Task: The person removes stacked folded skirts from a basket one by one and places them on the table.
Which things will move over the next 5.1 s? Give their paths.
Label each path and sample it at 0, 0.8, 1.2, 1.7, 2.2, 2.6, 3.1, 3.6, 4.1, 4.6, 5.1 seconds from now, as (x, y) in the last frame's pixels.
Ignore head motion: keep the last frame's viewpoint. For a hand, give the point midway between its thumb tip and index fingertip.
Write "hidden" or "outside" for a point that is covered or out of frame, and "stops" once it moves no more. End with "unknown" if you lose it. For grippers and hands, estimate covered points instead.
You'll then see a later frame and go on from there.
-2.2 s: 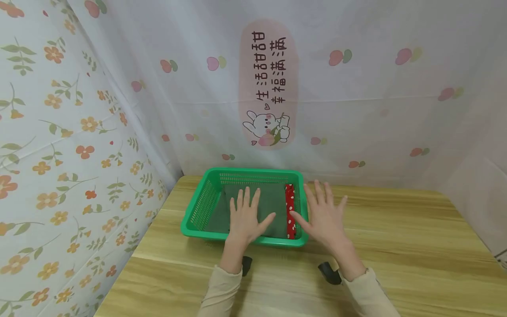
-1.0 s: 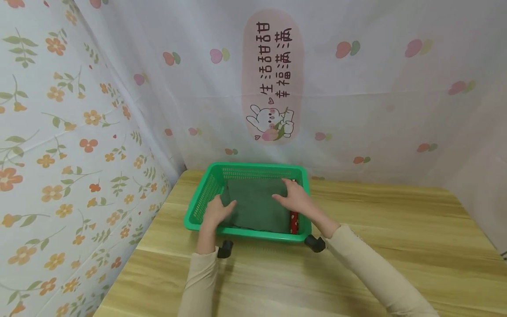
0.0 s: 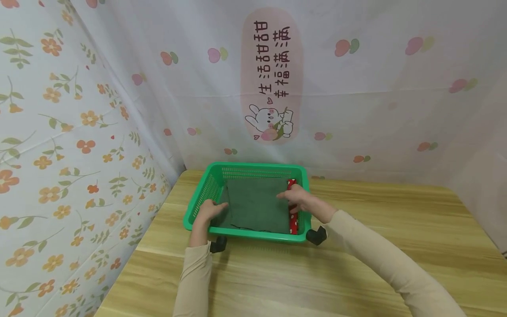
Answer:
dark green folded skirt: (255, 204) (254, 204) (253, 204) (254, 202) (257, 198) (264, 193) (277, 188) (293, 186) (313, 186) (330, 187) (349, 191)
left hand: (225, 209) (224, 208) (224, 207) (226, 204) (228, 201) (234, 194) (244, 189) (258, 186) (275, 185) (290, 186) (306, 187)
right hand: (288, 193) (283, 202) (282, 202) (285, 194) (285, 187) (298, 178) (312, 175) (330, 174) (348, 174) (364, 179) (384, 184)

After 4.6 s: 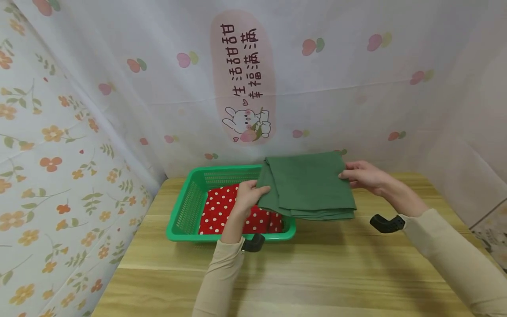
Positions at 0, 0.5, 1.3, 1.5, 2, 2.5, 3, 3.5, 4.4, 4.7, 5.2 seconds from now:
dark green folded skirt: (307, 185) (324, 187) (356, 193) (361, 195) (358, 206) (355, 210) (351, 212) stops
left hand: (270, 186) (286, 186) (318, 193) (323, 194) (323, 205) (321, 210) (317, 214) (315, 216) (314, 218) (312, 220) (321, 215)
right hand: (340, 174) (359, 177) (394, 182) (396, 188) (393, 202) (388, 205) (385, 209) (389, 215) (389, 215) (389, 210) (385, 199)

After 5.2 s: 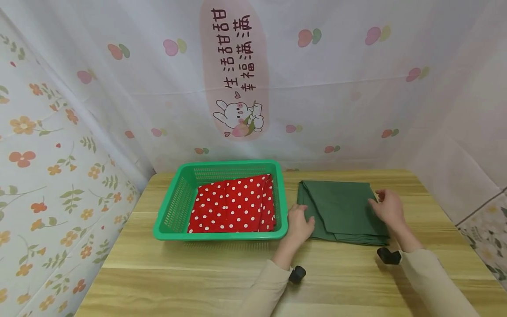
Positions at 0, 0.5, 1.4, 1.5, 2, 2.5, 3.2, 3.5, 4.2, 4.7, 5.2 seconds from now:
left hand: (314, 213) (322, 208) (290, 201) (284, 201) (259, 199) (227, 200) (202, 214) (203, 217) (203, 219) stops
right hand: (377, 197) (357, 188) (312, 183) (305, 182) (283, 184) (267, 188) (260, 191) (260, 191) (258, 189) (257, 190) (257, 195)

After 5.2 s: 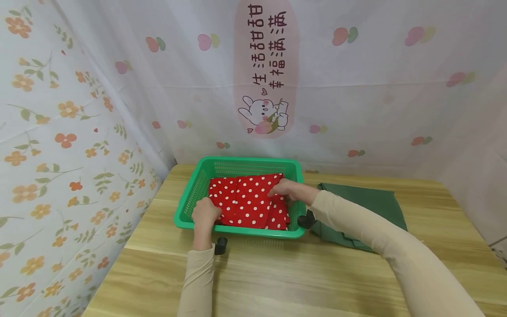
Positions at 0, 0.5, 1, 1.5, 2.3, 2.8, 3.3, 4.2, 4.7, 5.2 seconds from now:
red polka-dot skirt: (249, 202) (247, 201) (246, 201) (244, 199) (242, 191) (242, 186) (238, 188) (226, 194) (217, 206) (215, 232)
left hand: (218, 212) (219, 210) (220, 210) (218, 201) (209, 191) (209, 186) (204, 188) (187, 196) (173, 207) (166, 232)
right hand: (276, 193) (274, 196) (276, 198) (275, 192) (274, 185) (275, 178) (273, 178) (263, 184) (258, 195) (253, 223)

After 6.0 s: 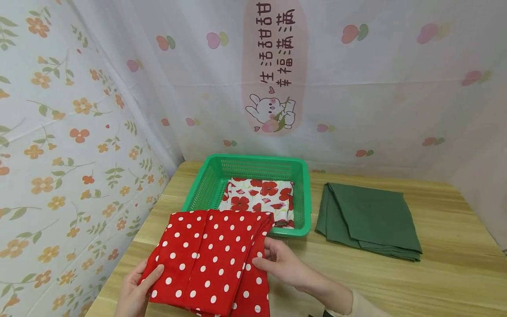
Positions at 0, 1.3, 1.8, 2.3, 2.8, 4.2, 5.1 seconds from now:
red polka-dot skirt: (212, 262) (223, 276) (226, 277) (225, 279) (225, 279) (229, 279) (229, 279)
left hand: (166, 260) (183, 279) (185, 279) (185, 289) (184, 292) (179, 261) (206, 211)
right hand: (252, 254) (257, 277) (260, 281) (264, 294) (269, 298) (277, 267) (284, 220)

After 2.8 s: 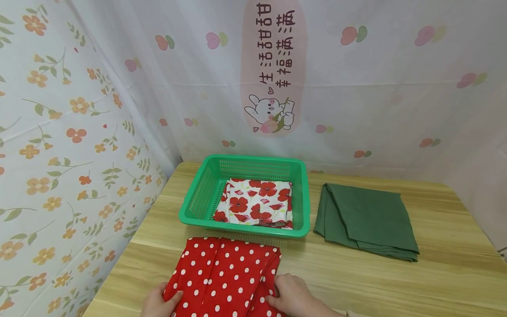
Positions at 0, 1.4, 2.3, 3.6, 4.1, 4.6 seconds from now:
left hand: (182, 294) (178, 262) (205, 211) (227, 179) (228, 180) (225, 190)
right hand: (269, 299) (277, 267) (283, 220) (283, 177) stops

